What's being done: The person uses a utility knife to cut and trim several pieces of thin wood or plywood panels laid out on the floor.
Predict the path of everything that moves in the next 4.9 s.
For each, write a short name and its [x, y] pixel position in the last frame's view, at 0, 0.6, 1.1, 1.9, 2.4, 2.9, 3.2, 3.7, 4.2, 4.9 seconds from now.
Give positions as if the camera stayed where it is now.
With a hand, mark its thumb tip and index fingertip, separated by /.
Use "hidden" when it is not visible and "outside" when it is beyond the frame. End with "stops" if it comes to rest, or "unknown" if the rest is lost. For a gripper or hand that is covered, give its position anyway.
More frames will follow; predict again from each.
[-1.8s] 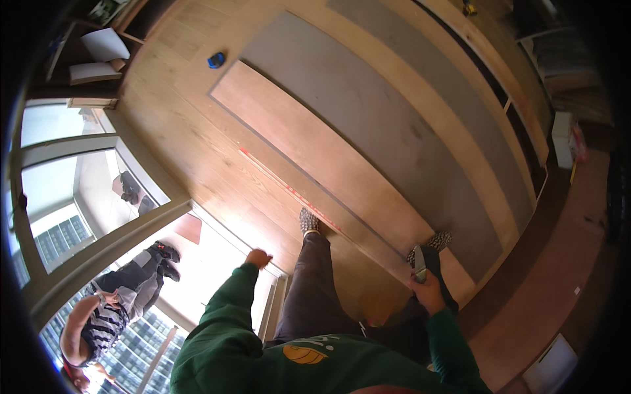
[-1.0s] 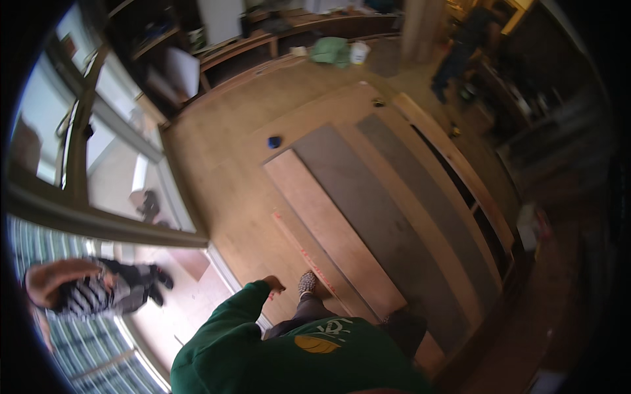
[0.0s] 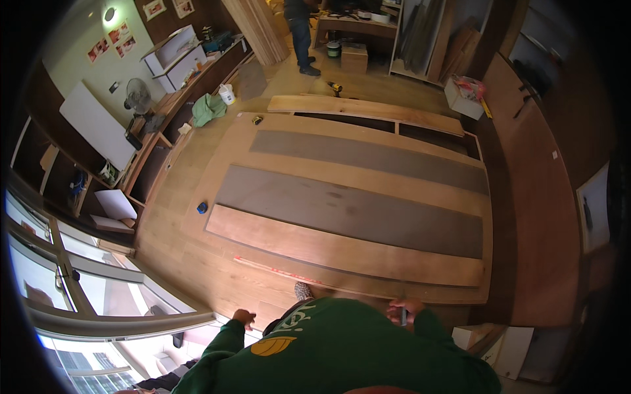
grey utility knife: [403, 316] [429, 334] [408, 315] [384, 303] [320, 286] [320, 279] [329, 275] [325, 276] [287, 294] [288, 238]
left hand: [262, 317]/[262, 317] [270, 324]/[267, 325] [259, 338]/[258, 334] [241, 341]/[243, 347] [220, 315]/[221, 316] [216, 329]/[222, 340] [219, 316]/[222, 326] [206, 291]/[207, 284] [190, 267]/[191, 260] [215, 221]/[213, 216]
right hand: [403, 306]/[401, 307] [424, 325]/[422, 327] [406, 335]/[408, 334] [374, 318]/[383, 315] [329, 306]/[339, 305] [318, 294]/[329, 291] [325, 292]/[334, 289] [323, 291]/[325, 293] [278, 307]/[282, 307] [279, 242]/[291, 241]

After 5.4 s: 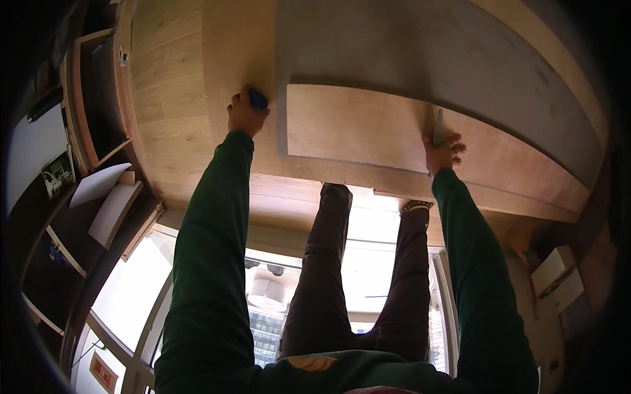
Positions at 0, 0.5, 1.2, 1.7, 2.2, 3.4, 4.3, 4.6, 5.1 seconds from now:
grey utility knife: [438, 128] [435, 130] [450, 123] [450, 116] [449, 117] [442, 119] [463, 195] [457, 189] [459, 192]
blue tape measure: [255, 99] [300, 21] [306, 21] stops
long light plywood board: [424, 134] [424, 134] [425, 136] [421, 133] [425, 133] [418, 137] [421, 148] [423, 149] [437, 151]
left hand: [265, 109]/[241, 85] [309, 37]/[289, 8] [300, 135]/[267, 127] [318, 146]/[280, 140] [319, 146]/[282, 141] [379, 118]/[366, 89] [304, 162]/[280, 158] [295, 156]/[280, 157] [281, 153]/[277, 151]
right hand: [422, 135]/[458, 136] [424, 138]/[460, 137] [448, 133]/[460, 116] [448, 122]/[457, 104] [452, 125]/[457, 107] [446, 126]/[453, 110] [466, 181]/[462, 182] [463, 176]/[460, 175] [464, 177]/[460, 176]

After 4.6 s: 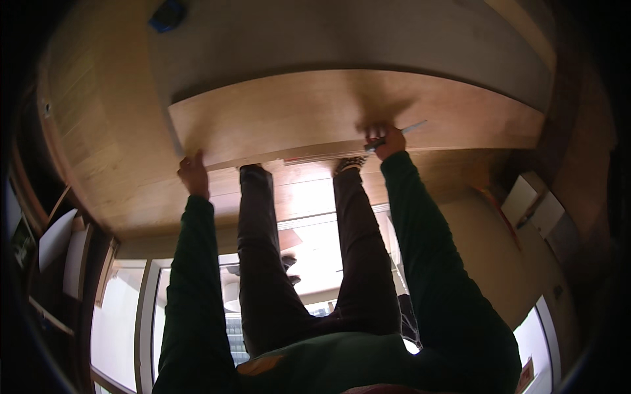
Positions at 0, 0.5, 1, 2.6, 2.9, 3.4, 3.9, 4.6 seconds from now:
grey utility knife: [388, 139] [392, 142] [401, 135] [381, 135] [379, 133] [385, 132] stops
long light plywood board: [345, 107] [366, 106] [338, 92] [333, 93] [345, 93] [353, 92] [341, 92] [327, 91]
left hand: [206, 148]/[196, 153] [193, 149]/[191, 148] [198, 130]/[187, 138] [180, 135]/[170, 141] [172, 138]/[164, 138] [176, 134]/[169, 138] [180, 131]/[170, 133] [183, 133]/[172, 140]
right hand: [392, 124]/[388, 123] [394, 125]/[390, 125] [402, 117]/[395, 119] [383, 118]/[377, 120] [379, 117]/[373, 119] [381, 116]/[378, 119] stops

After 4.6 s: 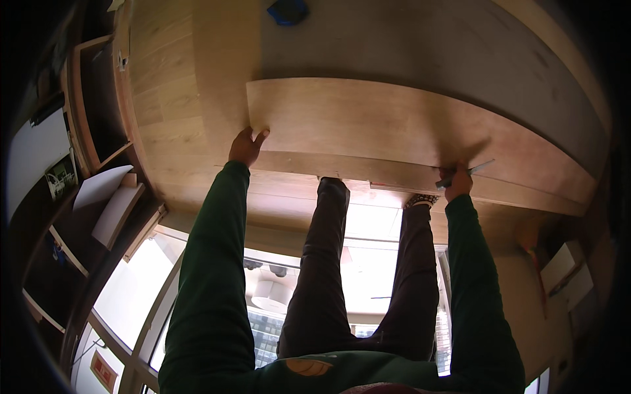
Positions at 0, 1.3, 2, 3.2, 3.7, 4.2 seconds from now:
grey utility knife: [460, 175] [435, 19] [426, 25] [353, 43] [351, 43] [345, 48]
long light plywood board: [419, 125] [410, 136] stops
left hand: [269, 130]/[254, 134] [370, 119]/[364, 97] [320, 104]/[301, 80] [354, 165]/[363, 135] [354, 165]/[363, 135] [359, 158]/[353, 126]
right hand: [461, 160]/[455, 161] [428, 21]/[438, 11] [421, 30]/[432, 9] [344, 28]/[350, 44] [340, 34]/[348, 50] [335, 37]/[347, 49]

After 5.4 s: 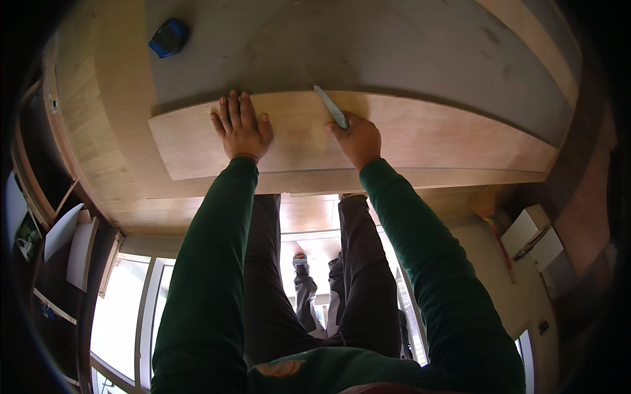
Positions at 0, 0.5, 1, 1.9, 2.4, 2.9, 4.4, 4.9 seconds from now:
grey utility knife: [335, 112] [338, 112] [339, 110] [342, 105] [251, 88] [181, 103] [182, 103] [187, 102]
left hand: [263, 115]/[243, 93] [265, 116]/[244, 93] [266, 115]/[247, 92] [190, 115]/[166, 129] [197, 113]/[170, 126] [198, 112]/[170, 126] [199, 113]/[172, 126] [194, 112]/[167, 126]
right hand: [328, 125]/[338, 120] [331, 124]/[341, 120] [331, 124]/[340, 121] [331, 118]/[345, 116] [254, 101]/[261, 89] [187, 104]/[187, 96] [189, 103]/[185, 97] [202, 105]/[198, 101]

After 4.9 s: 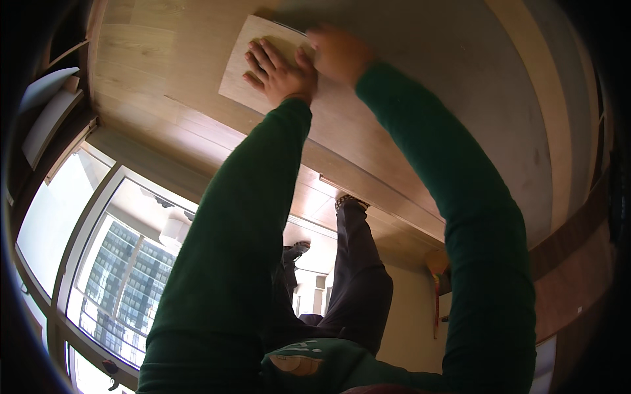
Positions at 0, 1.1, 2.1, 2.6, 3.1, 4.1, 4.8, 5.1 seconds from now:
grey utility knife: [304, 33] [295, 28] [298, 29] [433, 126] [294, 26] [352, 57] [309, 24] [309, 34]
right hand: [318, 49]/[315, 42] [309, 46]/[306, 40] [308, 37]/[306, 31] [440, 139]/[435, 124] [308, 38]/[310, 37] [369, 80]/[363, 66] [319, 37]/[322, 36] [328, 51]/[335, 49]

